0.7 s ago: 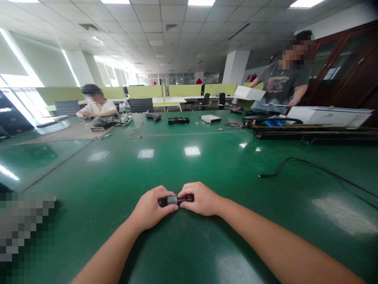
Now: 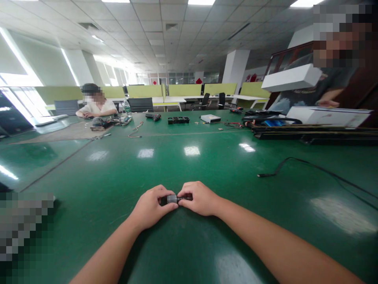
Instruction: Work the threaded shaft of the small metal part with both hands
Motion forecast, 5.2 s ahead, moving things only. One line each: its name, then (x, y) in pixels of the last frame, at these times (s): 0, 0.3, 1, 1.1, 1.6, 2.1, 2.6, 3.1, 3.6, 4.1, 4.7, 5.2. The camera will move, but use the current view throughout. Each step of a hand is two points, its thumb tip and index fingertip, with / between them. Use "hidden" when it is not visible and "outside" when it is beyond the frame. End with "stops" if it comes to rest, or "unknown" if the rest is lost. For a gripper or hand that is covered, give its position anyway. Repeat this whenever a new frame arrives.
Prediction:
right hand: (180, 203)/(176, 201) (182, 205)/(179, 202) (184, 205)/(181, 203) (184, 205)/(182, 203) (188, 202)/(187, 202) (191, 202)/(190, 200) (195, 199)/(193, 199) (188, 201)/(179, 191) (184, 206)/(179, 200) (182, 205)/(179, 202) stops

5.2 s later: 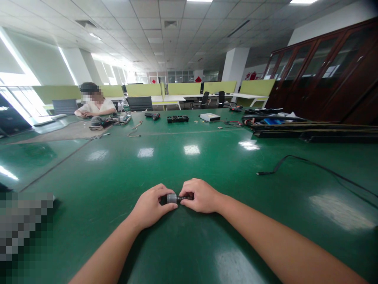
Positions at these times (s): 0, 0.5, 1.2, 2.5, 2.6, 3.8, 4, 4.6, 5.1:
right hand: (183, 203)/(181, 201) (185, 202)/(184, 201) (188, 202)/(187, 200) (186, 202)/(177, 189) (187, 201)/(177, 189) (182, 206)/(179, 202) (183, 205)/(179, 203) (184, 205)/(181, 202) (185, 205)/(182, 203)

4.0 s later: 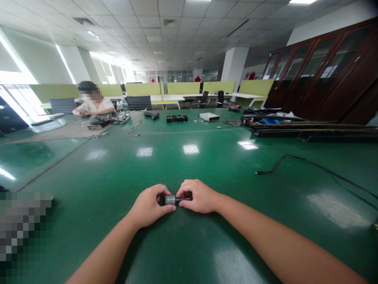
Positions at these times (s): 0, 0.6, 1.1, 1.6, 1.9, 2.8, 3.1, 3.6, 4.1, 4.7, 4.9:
left hand: (174, 208)/(170, 200) (174, 208)/(170, 201) (175, 209)/(170, 201) (174, 208)/(170, 201) (175, 208)/(170, 200) (175, 207)/(169, 201) (174, 207)/(169, 201) (175, 207)/(170, 198) (175, 199)/(172, 199) (175, 207)/(172, 199) (175, 206)/(173, 200)
right hand: (181, 205)/(178, 202) (183, 204)/(179, 202) (184, 204)/(181, 202) (183, 205)/(183, 201) (185, 205)/(186, 201) (192, 201)/(192, 198) (186, 202)/(181, 197) (186, 201)/(176, 192) (185, 201)/(176, 192) (185, 203)/(176, 194) (181, 206)/(178, 200)

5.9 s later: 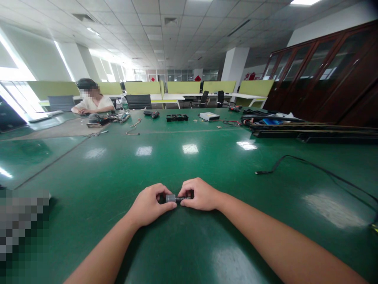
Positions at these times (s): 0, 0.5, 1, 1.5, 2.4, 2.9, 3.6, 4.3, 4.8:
left hand: (175, 204)/(172, 199) (175, 204)/(172, 199) (175, 205)/(172, 199) (176, 204)/(172, 199) (175, 204)/(173, 197) (174, 205)/(173, 196) (174, 206)/(172, 197) (176, 201)/(174, 196) (173, 197)/(166, 198)
right hand: (183, 204)/(181, 201) (185, 204)/(183, 201) (188, 202)/(186, 200) (193, 199)/(190, 197) (186, 205)/(176, 192) (182, 205)/(178, 198) (181, 205)/(178, 200) stops

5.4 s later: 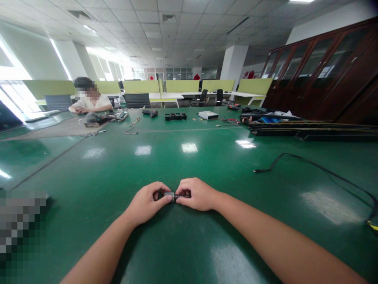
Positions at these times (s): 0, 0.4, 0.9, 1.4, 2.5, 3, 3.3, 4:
right hand: (178, 202)/(178, 199) (180, 202)/(179, 199) (182, 200)/(182, 198) (184, 200)/(184, 198) (192, 196)/(191, 195) (185, 200)/(173, 187) (184, 201)/(175, 190) (179, 203)/(177, 197)

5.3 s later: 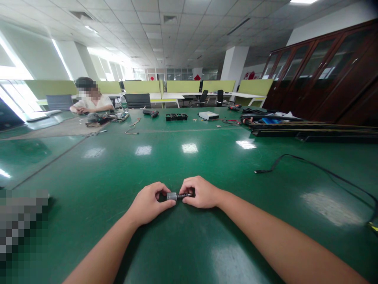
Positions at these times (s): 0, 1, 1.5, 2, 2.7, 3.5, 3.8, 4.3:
right hand: (185, 200)/(182, 198) (187, 199)/(186, 197) (192, 195)/(191, 193) (186, 198)/(178, 190) (183, 200)/(181, 196) (183, 202)/(181, 199) (179, 205)/(178, 201) (178, 204)/(178, 202)

